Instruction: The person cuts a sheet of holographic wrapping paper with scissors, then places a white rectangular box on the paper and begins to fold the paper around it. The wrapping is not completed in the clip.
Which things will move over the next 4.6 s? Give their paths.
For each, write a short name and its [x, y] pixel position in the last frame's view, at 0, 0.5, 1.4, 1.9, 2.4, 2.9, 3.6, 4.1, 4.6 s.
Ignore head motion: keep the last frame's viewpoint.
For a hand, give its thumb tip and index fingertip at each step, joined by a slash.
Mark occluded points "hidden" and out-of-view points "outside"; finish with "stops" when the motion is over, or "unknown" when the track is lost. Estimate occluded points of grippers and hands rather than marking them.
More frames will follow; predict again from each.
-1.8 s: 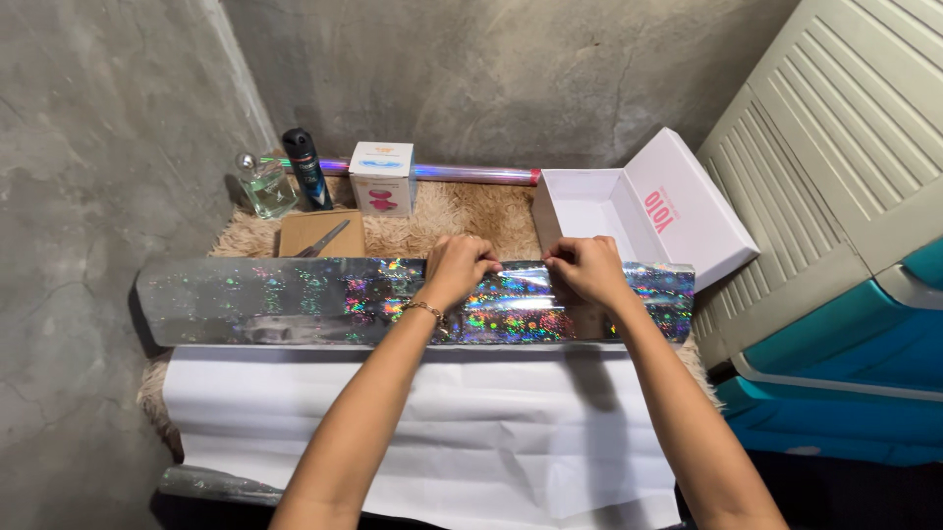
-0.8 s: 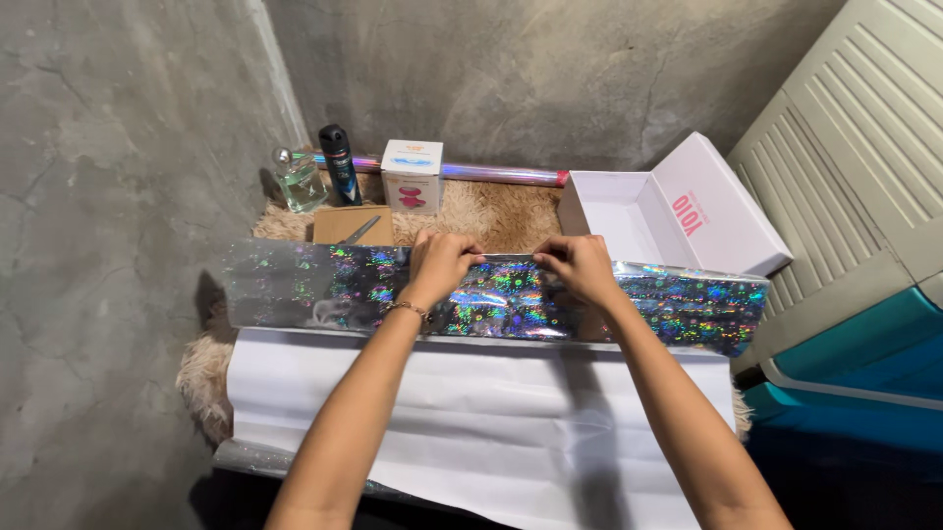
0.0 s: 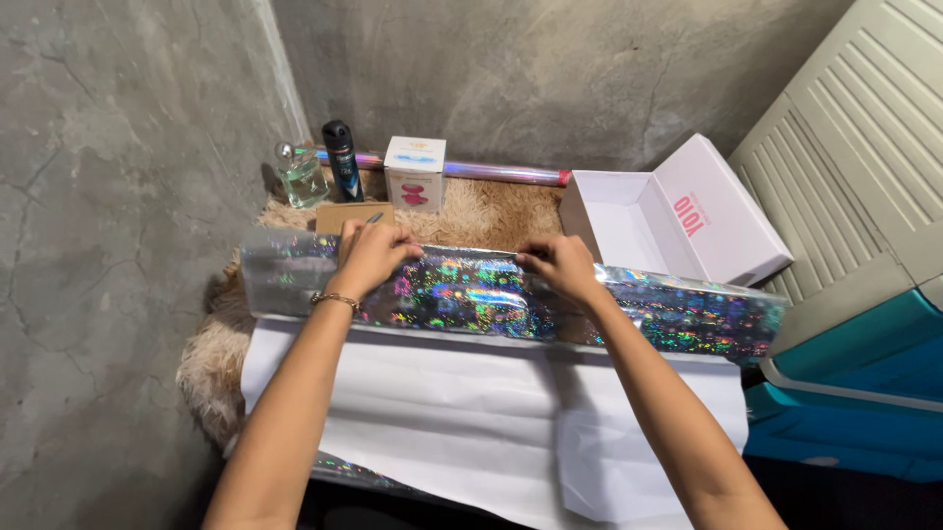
holographic wrapping paper sheet: [494, 361] [484, 340] [485, 363] [473, 376] [471, 366] [473, 360] [471, 367] [482, 301] [489, 294]
dark-handled scissors: [373, 219] [373, 219] [373, 219] [373, 219] [373, 219] [346, 220] hidden hidden hidden
left hand: [420, 250]/[418, 250] [334, 269]/[287, 269] [310, 286]/[209, 272] [416, 283]/[413, 278] [414, 269]/[408, 272] [410, 273]/[405, 275] [410, 256]/[405, 257] [317, 258]/[277, 220] [352, 264]/[357, 236]
right hand: [518, 258]/[520, 251] [531, 238]/[534, 235] [523, 266]/[526, 264] [495, 301]/[494, 301] [422, 233]/[410, 223] [410, 233]/[407, 234] [481, 279]/[481, 268] [547, 207]/[544, 208] [570, 207]/[565, 211]

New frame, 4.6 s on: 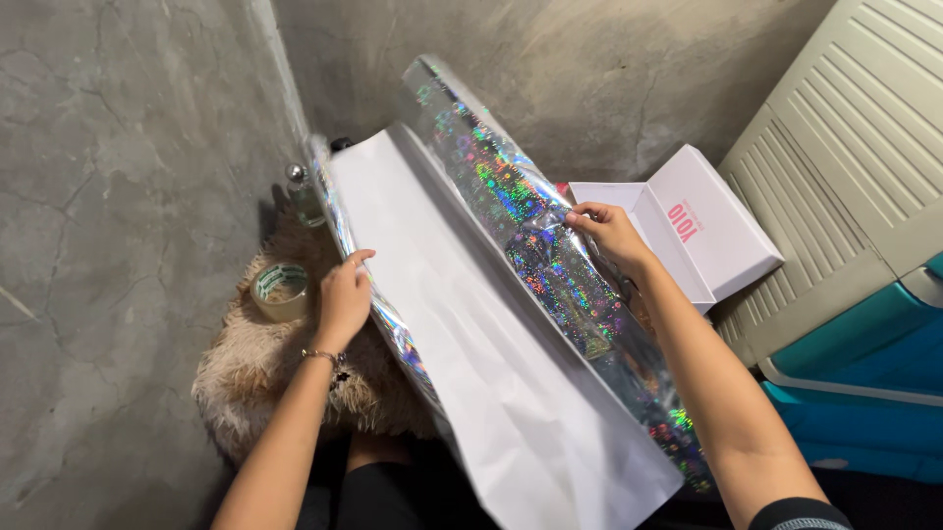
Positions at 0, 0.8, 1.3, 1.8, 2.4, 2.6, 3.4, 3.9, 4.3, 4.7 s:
holographic wrapping paper sheet: [494, 302] [436, 320] [435, 329] [449, 313] [471, 313] [467, 315] [461, 315] [454, 313] stops
dark-handled scissors: hidden [567, 310] [548, 305] [533, 337] [563, 328] [562, 326] [548, 312] [565, 290] [545, 276] [529, 319]
left hand: [362, 276]/[366, 250] [486, 274]/[462, 248] [483, 291]/[481, 300] [436, 286]/[426, 270] [440, 283]/[391, 239] [430, 287]/[392, 225] [416, 301]/[402, 255] [412, 302]/[400, 255] [408, 297]/[397, 251] [408, 296]/[397, 253]
right hand: [568, 218]/[563, 222] [518, 247]/[528, 252] [520, 244]/[504, 256] [495, 282]/[512, 296] [529, 267]/[548, 234] [524, 277]/[527, 247] [547, 310]/[555, 294] [558, 289]/[568, 293] [521, 281]/[540, 286] [507, 312]/[504, 272]

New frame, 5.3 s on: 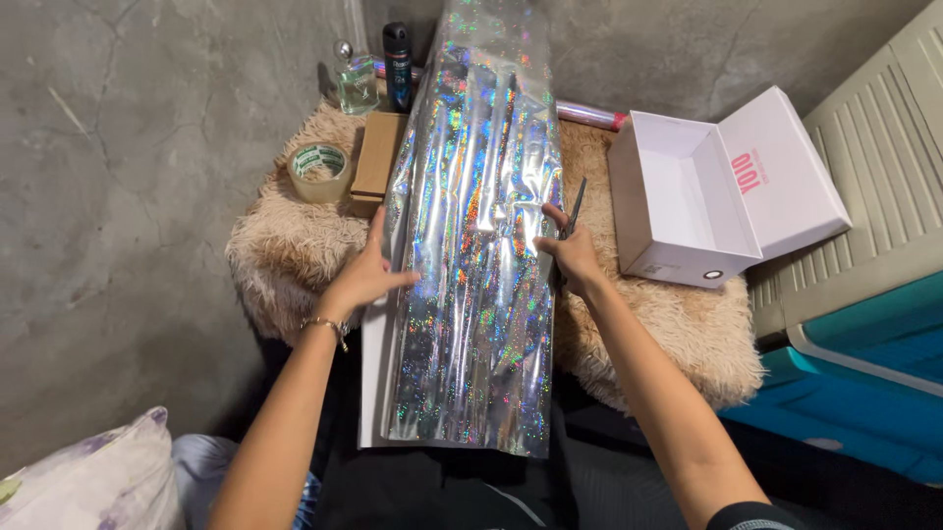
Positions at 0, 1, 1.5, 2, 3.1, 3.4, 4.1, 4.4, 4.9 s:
holographic wrapping paper sheet: [471, 228] [478, 226] [479, 241] [476, 246] [487, 219] [484, 222] [487, 233] [489, 238] [487, 250]
dark-handled scissors: [569, 225] [579, 237] [589, 298] [564, 313] [572, 277] [573, 269] [527, 380] [509, 418] [492, 473]
left hand: [414, 282]/[372, 210] [409, 287]/[402, 263] [417, 293]/[409, 266] [419, 297]/[399, 258] [407, 321]/[380, 257] [401, 333]/[389, 312] [403, 339]/[396, 316] stops
right hand: [536, 245]/[545, 211] [554, 242]/[558, 215] [578, 288]/[560, 304] [533, 317]/[542, 308] [545, 285]/[581, 272] [562, 275]/[595, 266] [531, 368]/[513, 378] [496, 415]/[486, 405] [501, 489]/[486, 438]

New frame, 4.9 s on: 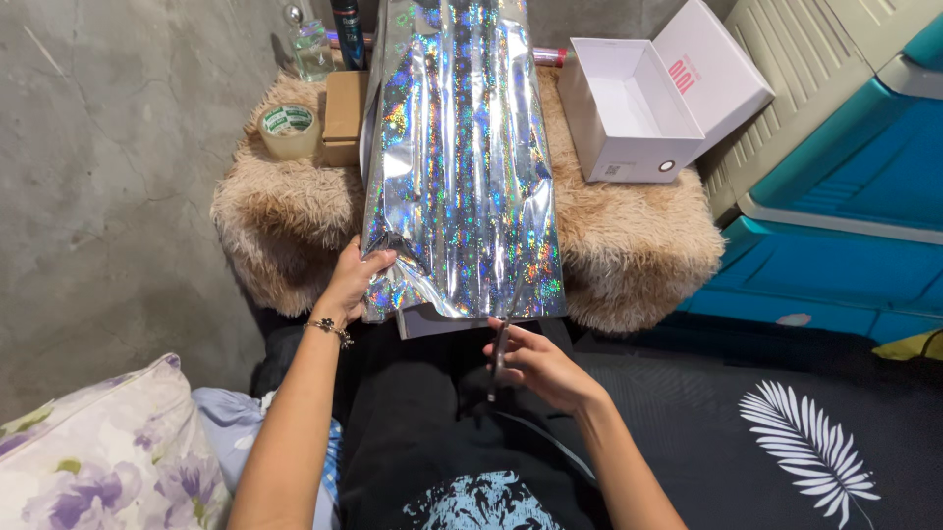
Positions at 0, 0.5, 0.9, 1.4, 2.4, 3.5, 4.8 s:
dark-handled scissors: [500, 350] [504, 353] [499, 372] [501, 367] [494, 348] stops
right hand: [509, 358]/[489, 325] [496, 372]/[486, 351] [491, 394]/[487, 381] [501, 386]/[486, 391] [493, 365]/[477, 371] [493, 369]/[478, 370] [488, 357]/[475, 357]

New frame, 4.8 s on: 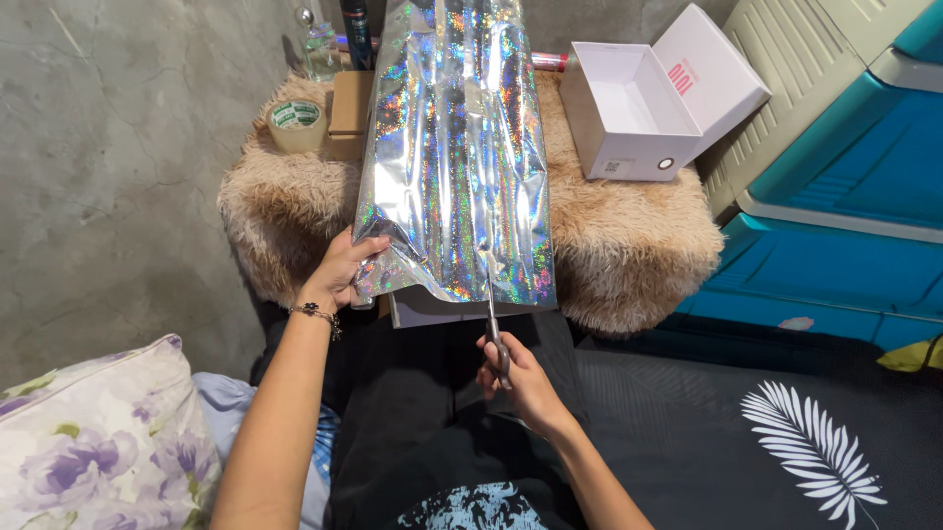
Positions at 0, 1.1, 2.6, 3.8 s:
dark-handled scissors: [495, 333] [496, 318] [496, 292] [495, 265]
right hand: [490, 345]/[477, 346] [490, 326]/[477, 333] [491, 296]/[483, 314] [490, 275]/[484, 296]

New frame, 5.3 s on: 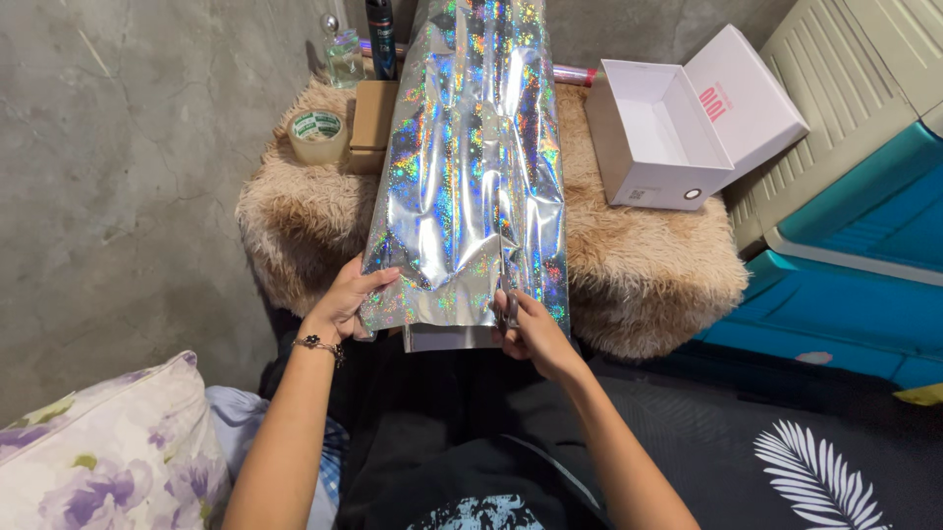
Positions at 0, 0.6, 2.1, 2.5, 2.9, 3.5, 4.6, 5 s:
dark-handled scissors: [507, 287] [506, 279] [504, 263] [505, 248] [506, 238] [508, 228] [512, 232] [512, 223]
left hand: [393, 272]/[398, 254] [392, 271]/[398, 251] [392, 270]/[398, 250] [393, 271]/[398, 249] [392, 272]/[394, 246] [394, 274]/[394, 248] [409, 188]/[385, 186] [414, 176]/[411, 188]
right hand: [503, 292]/[498, 312] [498, 285]/[496, 303] [495, 269]/[492, 287] [498, 251]/[498, 270] [498, 244]/[500, 265] [500, 232]/[503, 253] stops

